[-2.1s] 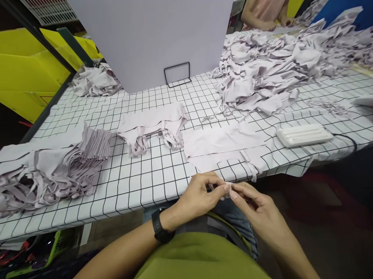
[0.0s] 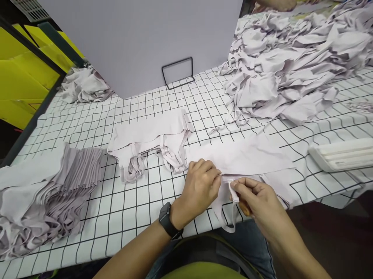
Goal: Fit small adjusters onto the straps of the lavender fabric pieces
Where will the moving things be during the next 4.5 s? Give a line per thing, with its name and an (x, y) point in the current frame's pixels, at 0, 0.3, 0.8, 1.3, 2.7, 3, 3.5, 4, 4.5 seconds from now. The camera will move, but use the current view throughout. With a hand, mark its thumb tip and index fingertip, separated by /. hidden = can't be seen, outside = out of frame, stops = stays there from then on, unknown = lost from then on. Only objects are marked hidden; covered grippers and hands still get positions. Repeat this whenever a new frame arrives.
lavender strapped bra top: (242, 164) (241, 163) (242, 164) (242, 166) (254, 170) (307, 165) hidden hidden (148, 142)
left hand: (219, 174)/(221, 179) (221, 176)/(221, 183) (219, 177)/(218, 186) (217, 177)/(217, 187) (189, 149)/(192, 147) (182, 126)/(185, 119) (71, 4)/(100, 4) outside (110, 140)/(114, 133)
right hand: (228, 180)/(235, 194) (224, 171)/(233, 187) (220, 176)/(232, 188) (220, 180)/(233, 189) (320, 139)/(320, 138) outside unknown

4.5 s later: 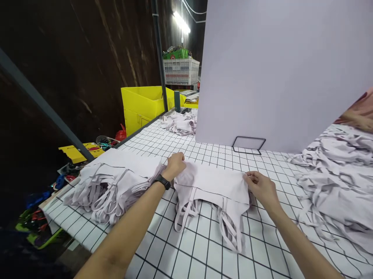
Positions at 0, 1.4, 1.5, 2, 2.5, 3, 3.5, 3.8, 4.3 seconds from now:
lavender strapped bra top: (213, 190) (210, 180) stops
lavender strapped bra top: hidden (348, 244) (353, 278) outside outside outside outside outside hidden
left hand: (179, 167)/(184, 163) (320, 239)/(307, 217) outside/(338, 247) outside/(322, 278) outside outside unknown
right hand: (243, 176)/(244, 179) outside outside outside outside unknown

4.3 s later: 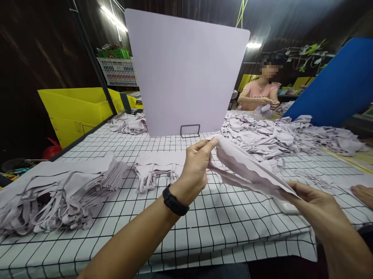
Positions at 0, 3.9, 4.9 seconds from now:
lavender strapped bra top: (251, 170) (81, 155) (81, 155)
left hand: (221, 138)/(220, 146) (129, 146)/(132, 146) (211, 208)/(207, 205)

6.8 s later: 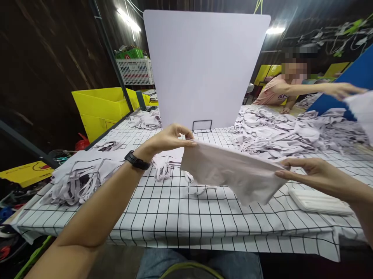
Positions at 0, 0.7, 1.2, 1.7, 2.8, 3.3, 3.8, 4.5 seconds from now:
lavender strapped bra top: (233, 172) (228, 179) (235, 185) (259, 177) (293, 161) (337, 267) (242, 197) (243, 193)
left hand: (201, 146)/(194, 149) (259, 150)/(248, 155) (247, 162)/(246, 150) (232, 179)/(222, 174) (204, 114)/(206, 108) (193, 157)/(203, 150) (200, 175)/(207, 175) (213, 204)/(228, 201)
right hand: (273, 173)/(278, 179) (237, 162)/(231, 133) unknown

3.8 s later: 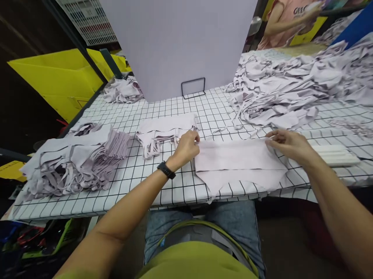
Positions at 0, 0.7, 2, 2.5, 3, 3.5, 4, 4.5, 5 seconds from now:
lavender strapped bra top: (239, 163) (241, 159) (242, 161) (241, 159) (232, 159) (237, 160) (241, 159) (241, 156) (238, 155)
left hand: (192, 147)/(200, 145) (208, 174)/(224, 169) (273, 194)/(281, 181) (271, 192)/(278, 178) (268, 194)/(279, 181) (287, 206)/(307, 204) (294, 210)/(299, 217) (270, 183)/(270, 187) (250, 160)/(253, 164)
right hand: (265, 141)/(267, 139) (255, 183)/(247, 176) (277, 194)/(271, 194) unknown

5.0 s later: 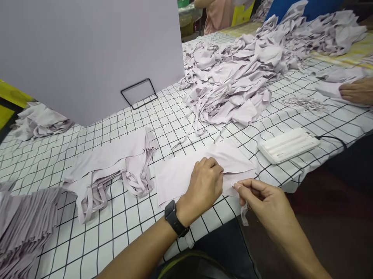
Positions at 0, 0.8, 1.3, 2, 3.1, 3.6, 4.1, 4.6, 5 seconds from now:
left hand: (220, 173)/(224, 177) (221, 174)/(220, 184) (221, 174)/(221, 183) (222, 174)/(220, 184) (220, 176)/(219, 182) (222, 175)/(221, 183) (223, 176)/(222, 180) (219, 173)/(218, 182) (222, 177)/(221, 187)
right hand: (233, 183)/(236, 193) (221, 175)/(236, 189) (225, 173)/(240, 187) (222, 175)/(239, 187) (220, 177)/(235, 187) (219, 175)/(233, 186) (218, 175)/(233, 185) (218, 173)/(235, 183) (226, 177)/(238, 189)

